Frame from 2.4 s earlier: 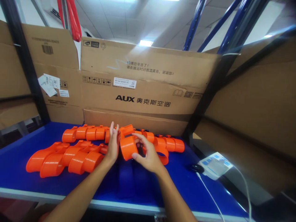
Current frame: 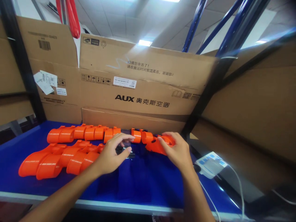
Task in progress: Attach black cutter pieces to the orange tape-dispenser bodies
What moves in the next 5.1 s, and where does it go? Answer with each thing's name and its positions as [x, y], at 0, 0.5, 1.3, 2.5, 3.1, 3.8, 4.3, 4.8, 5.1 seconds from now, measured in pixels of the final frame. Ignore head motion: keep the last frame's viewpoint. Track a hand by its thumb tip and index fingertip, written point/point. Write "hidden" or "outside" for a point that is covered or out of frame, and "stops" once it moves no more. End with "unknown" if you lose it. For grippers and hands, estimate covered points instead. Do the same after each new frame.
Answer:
orange tape dispenser body: [160, 145] [140, 136] [132, 154] [121, 148] [124, 151] [130, 160] [129, 163] [127, 162] [126, 162]
blue plastic guard: hidden [134, 125] [133, 133] [128, 126] [127, 131] [132, 135] [132, 138] [131, 138] [129, 138]
left hand: [130, 147]/[134, 137] [132, 128]/[127, 123] [131, 134]/[131, 128] [121, 127]/[125, 130] [123, 129]/[123, 128] [130, 137]/[129, 132] [134, 139]/[131, 135] [133, 138]/[130, 135] [131, 136]/[129, 135]
right hand: [160, 137]/[163, 135] [146, 129]/[144, 128] [136, 139]/[135, 139] [134, 142]/[134, 140] [129, 154]/[129, 154] [136, 141]/[137, 131] [136, 143]/[135, 135] [135, 144]/[134, 134] [135, 145]/[133, 132]

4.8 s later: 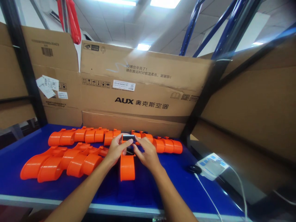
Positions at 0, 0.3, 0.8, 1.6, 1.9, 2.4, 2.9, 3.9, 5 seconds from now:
orange tape dispenser body: [127, 164] [125, 164] [128, 164] [128, 166] [128, 167] [124, 164] [125, 165] [121, 163] [124, 167]
blue plastic guard: [130, 139] [129, 140] [130, 140] [131, 142] [133, 142] [145, 144] [143, 150] hidden hidden
black cutter piece: hidden hidden hidden hidden hidden [126, 136] [127, 138] [136, 140] hidden
left hand: [132, 139]/[130, 136] [131, 137]/[129, 136] [132, 138]/[130, 136] [131, 138]/[131, 137] [131, 138]/[130, 138] [126, 134]/[125, 135] [129, 137]/[129, 137] [122, 132]/[125, 140] [127, 135]/[128, 136]
right hand: [135, 145]/[134, 136] [135, 146]/[133, 134] [137, 146]/[133, 135] [135, 145]/[134, 138] [138, 144]/[134, 140] [143, 144]/[142, 147] [141, 149]/[139, 149] [141, 143]/[140, 139] [141, 143]/[138, 141]

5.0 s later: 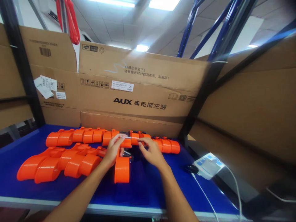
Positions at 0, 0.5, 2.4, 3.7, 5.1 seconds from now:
orange tape dispenser body: [122, 166] [125, 170] [126, 151] [179, 176] [179, 176]
orange tape dispenser body: [135, 138] [135, 138] [135, 138] [133, 138] [127, 147]
left hand: [125, 135]/[127, 136] [130, 141]/[128, 140] [111, 130]/[117, 131] [122, 135]/[123, 136] [124, 136]/[124, 132]
right hand: [139, 143]/[137, 141] [134, 142]/[133, 142] [132, 151]/[129, 144] [136, 145]/[133, 127] [130, 153]/[128, 136]

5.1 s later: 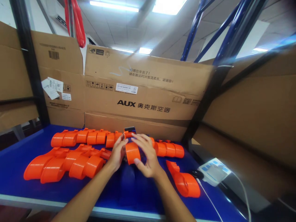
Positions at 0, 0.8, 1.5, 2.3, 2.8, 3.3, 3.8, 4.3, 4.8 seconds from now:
orange tape dispenser body: [132, 150] [133, 162] [133, 162] [122, 155] [127, 161] [131, 169] [129, 167] stops
blue plastic guard: [130, 130] [134, 136] [134, 137] [132, 136] [131, 136] [133, 142] [131, 140] stops
right hand: [135, 156]/[132, 139] [137, 145]/[139, 151] [138, 143]/[140, 151] [129, 161]/[128, 159] [137, 145]/[136, 136] [137, 147]/[136, 137] [136, 148]/[135, 136] stops

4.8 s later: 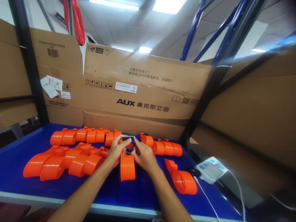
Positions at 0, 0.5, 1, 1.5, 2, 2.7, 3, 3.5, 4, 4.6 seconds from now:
orange tape dispenser body: [127, 165] [130, 168] [126, 166] [127, 166] [127, 167] [126, 168] [123, 165] [119, 161] [121, 163] [126, 170]
blue plastic guard: [130, 139] [132, 141] [142, 141] [145, 152] hidden hidden hidden hidden hidden hidden
black cutter piece: hidden hidden [128, 138] [128, 139] [129, 139] [132, 142] [137, 141] [131, 153] hidden hidden
left hand: [131, 139]/[129, 138] [132, 141]/[131, 141] [128, 137]/[128, 137] [129, 138]/[127, 139] [130, 139]/[128, 139] [129, 137]/[129, 142] [124, 133]/[128, 140] [117, 130]/[127, 142] [122, 132]/[128, 139] [131, 140]/[130, 141]
right hand: [135, 148]/[133, 136] [136, 147]/[134, 140] [144, 139]/[140, 138] [148, 150]/[146, 151] [146, 148]/[145, 151] [136, 145]/[133, 140] [141, 143]/[139, 138] [132, 152]/[130, 149] [137, 145]/[132, 141] [135, 142]/[134, 142]

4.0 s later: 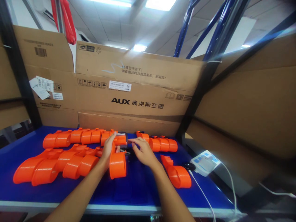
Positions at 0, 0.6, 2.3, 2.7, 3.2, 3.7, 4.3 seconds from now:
orange tape dispenser body: [117, 162] [122, 169] hidden [122, 142] [133, 136] [131, 138] [132, 139]
left hand: [116, 131]/[123, 137] [126, 138]/[126, 140] unknown
right hand: [132, 143]/[128, 140] [130, 140]/[129, 141] [130, 149]/[127, 138] [127, 149]/[127, 136] [132, 134]/[135, 130] [134, 133]/[135, 133] [143, 142]/[139, 132]

